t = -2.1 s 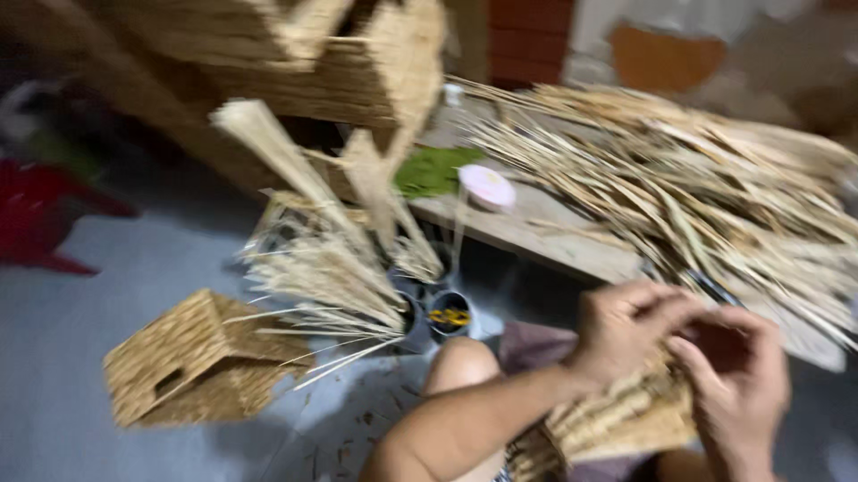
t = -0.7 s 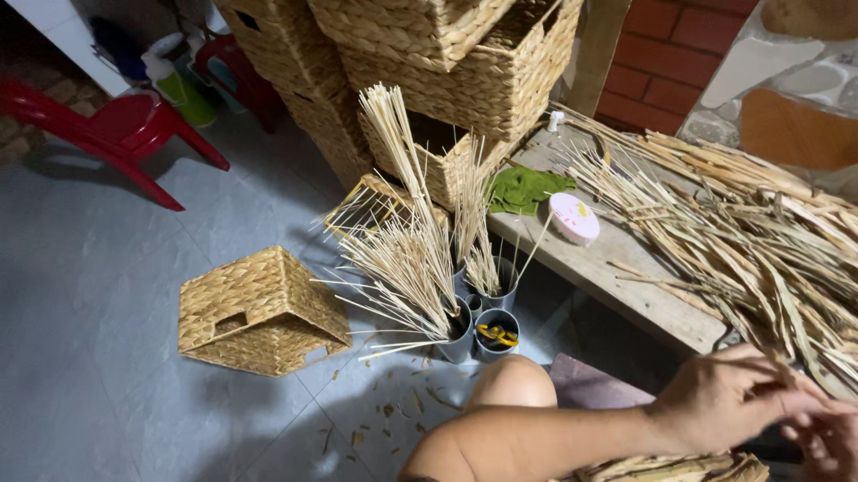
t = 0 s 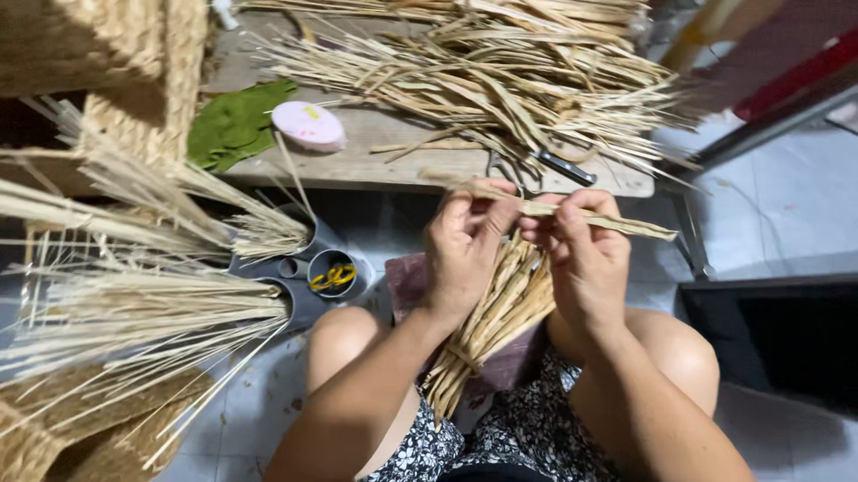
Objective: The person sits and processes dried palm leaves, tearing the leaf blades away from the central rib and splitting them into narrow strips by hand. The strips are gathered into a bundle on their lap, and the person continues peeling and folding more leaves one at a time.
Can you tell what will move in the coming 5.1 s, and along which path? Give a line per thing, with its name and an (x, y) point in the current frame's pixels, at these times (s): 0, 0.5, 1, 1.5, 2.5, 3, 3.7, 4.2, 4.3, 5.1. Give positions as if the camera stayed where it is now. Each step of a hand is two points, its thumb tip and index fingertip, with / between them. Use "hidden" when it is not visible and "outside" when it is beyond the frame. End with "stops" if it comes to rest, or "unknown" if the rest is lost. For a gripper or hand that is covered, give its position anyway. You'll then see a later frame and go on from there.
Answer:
left hand: (508, 199)/(512, 196) (515, 209)/(518, 208) (518, 207)/(520, 203) (503, 197)/(506, 193) (521, 212)/(520, 205) (501, 198)/(510, 197) (503, 205)/(503, 201) stops
right hand: (573, 209)/(570, 205) (541, 226)/(560, 213) (566, 213)/(569, 207) (562, 212)/(567, 209) (571, 209)/(569, 209) (559, 213)/(560, 207) (553, 214)/(557, 207) (565, 210)/(562, 203) (557, 214)/(557, 205) (560, 214)/(561, 208)

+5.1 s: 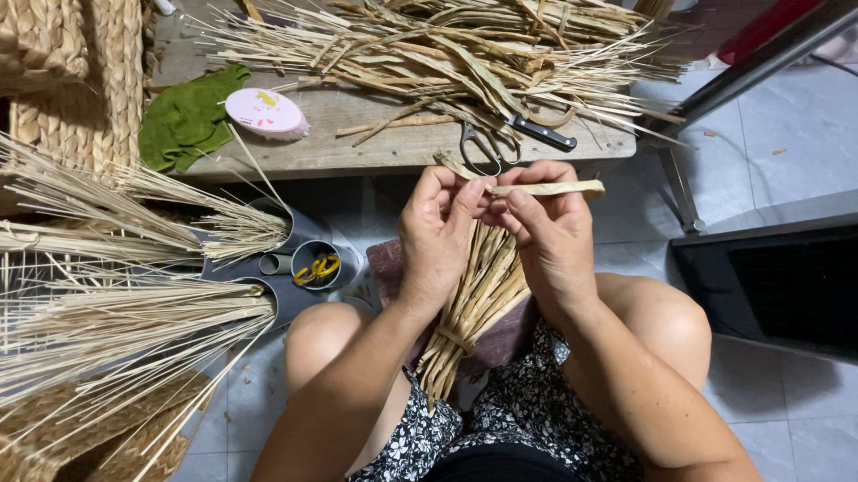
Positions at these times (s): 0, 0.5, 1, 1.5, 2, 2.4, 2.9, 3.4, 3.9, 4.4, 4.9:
dried tan leaf stalk: (492, 189) (492, 182) (494, 199) (503, 203) (496, 103) hidden hidden hidden hidden hidden hidden
dried tan leaf stalk: hidden hidden hidden hidden hidden hidden hidden hidden (465, 262) (458, 270) (442, 259)
left hand: (476, 180)/(477, 185) (447, 170)/(452, 171) (477, 192)/(474, 190) (493, 210)/(495, 212) (384, 101)/(386, 107) (371, 103)/(350, 94) (434, 130)/(431, 127) (508, 303)/(504, 301) (454, 255)/(451, 255) (466, 268)/(450, 264) (447, 255)/(435, 246)
right hand: (529, 187)/(531, 180) (546, 180)/(548, 178) (515, 196)/(519, 192) (498, 233)/(502, 181) (493, 118)/(487, 115) (440, 28)/(440, 27) (446, 228)/(450, 219) (483, 243)/(483, 225) (580, 198)/(577, 173) (492, 305)/(474, 293) (470, 333)/(454, 318)

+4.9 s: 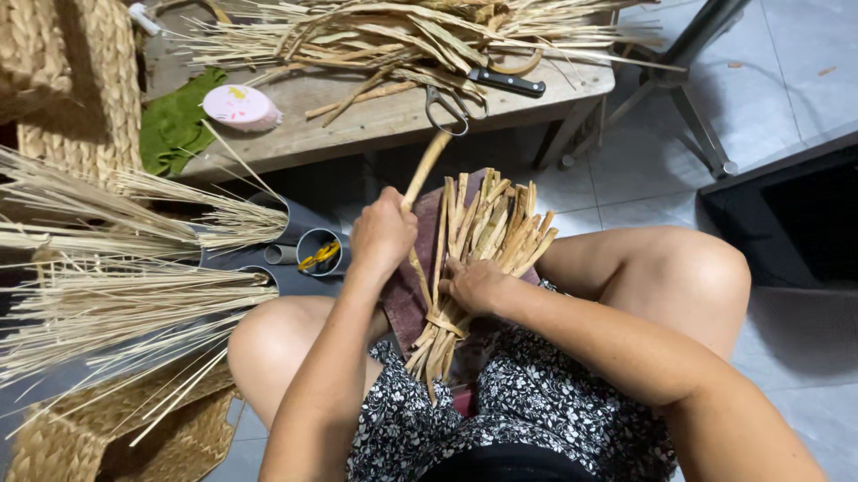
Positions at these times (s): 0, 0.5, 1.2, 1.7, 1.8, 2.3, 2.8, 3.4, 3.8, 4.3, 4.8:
dried tan leaf stalk: (408, 221) (408, 204) (435, 164) (433, 173) (434, 177) (439, 189) (432, 186) (440, 180) (427, 169) (423, 167) (416, 163)
left hand: (410, 215)/(400, 208) (409, 222)/(414, 215) (433, 176)/(419, 163) (433, 180)/(418, 170) (432, 184)/(418, 176) (438, 198)/(425, 194) (425, 189)/(415, 182) (442, 194)/(428, 184) (416, 173)/(412, 166) (383, 164)/(390, 160) (382, 161)/(397, 167)
right hand: (459, 299)/(443, 286) (450, 170)/(441, 148) (457, 170)/(450, 157) (450, 179)/(448, 166) (447, 181)/(447, 170) (455, 184)/(453, 182) (447, 191)/(445, 170) (465, 165)/(458, 163) (469, 155)/(457, 152) stops

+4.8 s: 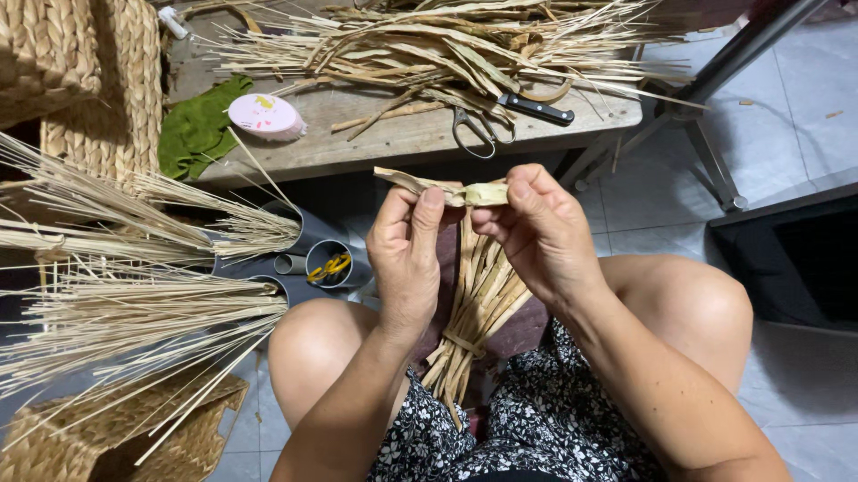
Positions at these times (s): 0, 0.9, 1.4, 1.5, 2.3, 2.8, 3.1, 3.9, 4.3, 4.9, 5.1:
left hand: (432, 190)/(445, 196) (444, 191)/(453, 181) (441, 199)/(437, 183) (467, 206)/(453, 193) (459, 204)/(445, 186) (450, 199)/(458, 195) (429, 194)/(439, 185) (440, 197)/(442, 188) (447, 199)/(455, 210) (456, 200)/(459, 205) (453, 198)/(457, 203)
right hand: (520, 185)/(513, 183) (517, 188)/(518, 177) (517, 188)/(521, 185) (515, 192)/(517, 189) (509, 198)/(515, 189) (488, 208)/(501, 195) (508, 196)/(511, 191) (506, 196)/(509, 192) (500, 200)/(506, 189) (503, 197)/(505, 191) (493, 201)/(499, 192)

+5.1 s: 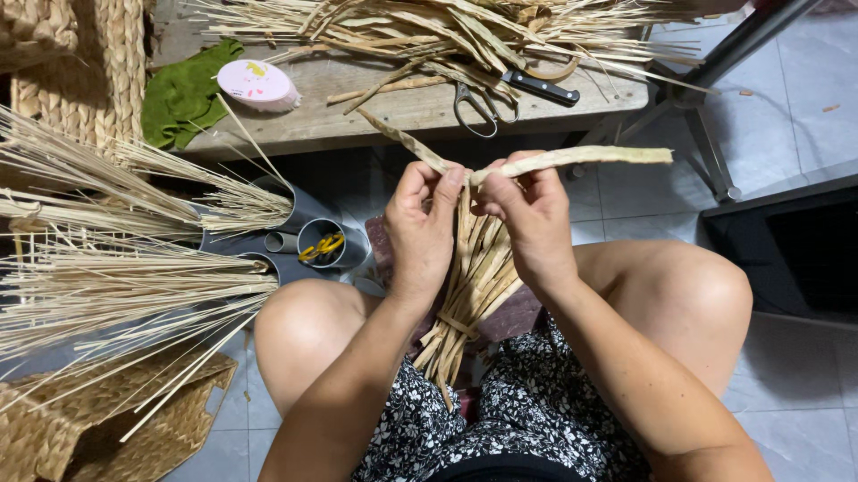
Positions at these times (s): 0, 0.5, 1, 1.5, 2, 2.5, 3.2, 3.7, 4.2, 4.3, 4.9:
dried tan leaf stalk: (472, 177) (482, 177) (477, 178) (476, 174) (474, 172) (485, 160) (464, 224) (442, 88) hidden hidden hidden
left hand: (457, 171)/(460, 177) (466, 178)/(459, 172) (438, 168)/(445, 170) (420, 167)/(429, 164) (401, 165)/(408, 163) (353, 160)/(359, 157) (460, 226)/(455, 239) (271, 151)/(234, 132) (328, 162)/(310, 136) (347, 173)/(334, 150) (462, 272)/(442, 259)
right hand: (498, 176)/(503, 168) (509, 172)/(513, 168) (510, 172)/(515, 169) (523, 165)/(529, 164) (538, 158)/(550, 159) (558, 150)/(569, 150) (468, 243)/(474, 197) (478, 127)/(476, 138) (465, 17)/(461, 9) (466, 77)/(463, 67) (486, 264)/(483, 262)

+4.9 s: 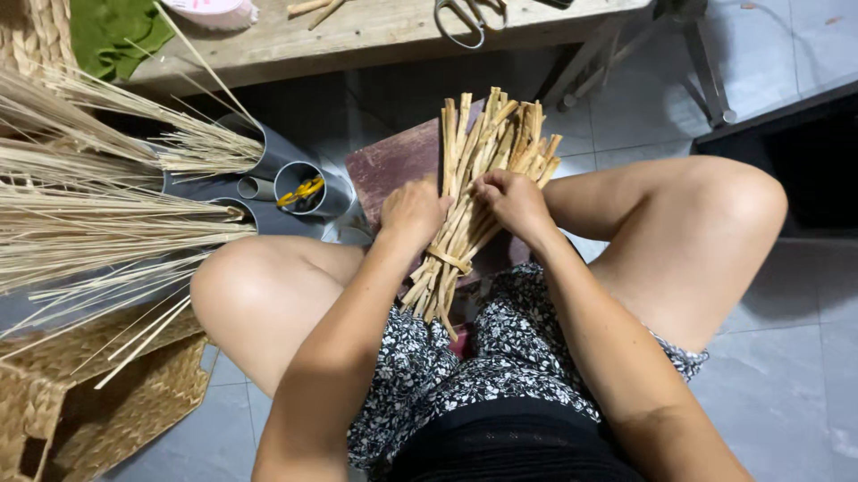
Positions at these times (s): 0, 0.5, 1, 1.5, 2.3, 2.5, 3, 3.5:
thin dried golden-brown leaf stalk: (446, 187) (437, 158) (481, 188) (564, 185) (581, 140) (570, 146) (668, 271) (761, 389)
left hand: (452, 196)/(430, 185) (443, 157)/(437, 154) (459, 215)/(460, 201) (422, 282)/(428, 271) (269, 372)/(259, 366) (196, 245)/(187, 243) (222, 182)/(219, 180) (250, 178)/(250, 174)
right hand: (478, 186)/(473, 185) (462, 210)/(462, 203) (536, 154)/(521, 140) (680, 113)/(654, 113) (721, 101)/(701, 97) (691, 97)/(673, 94) (772, 237)/(783, 207) (731, 335)/(726, 313)

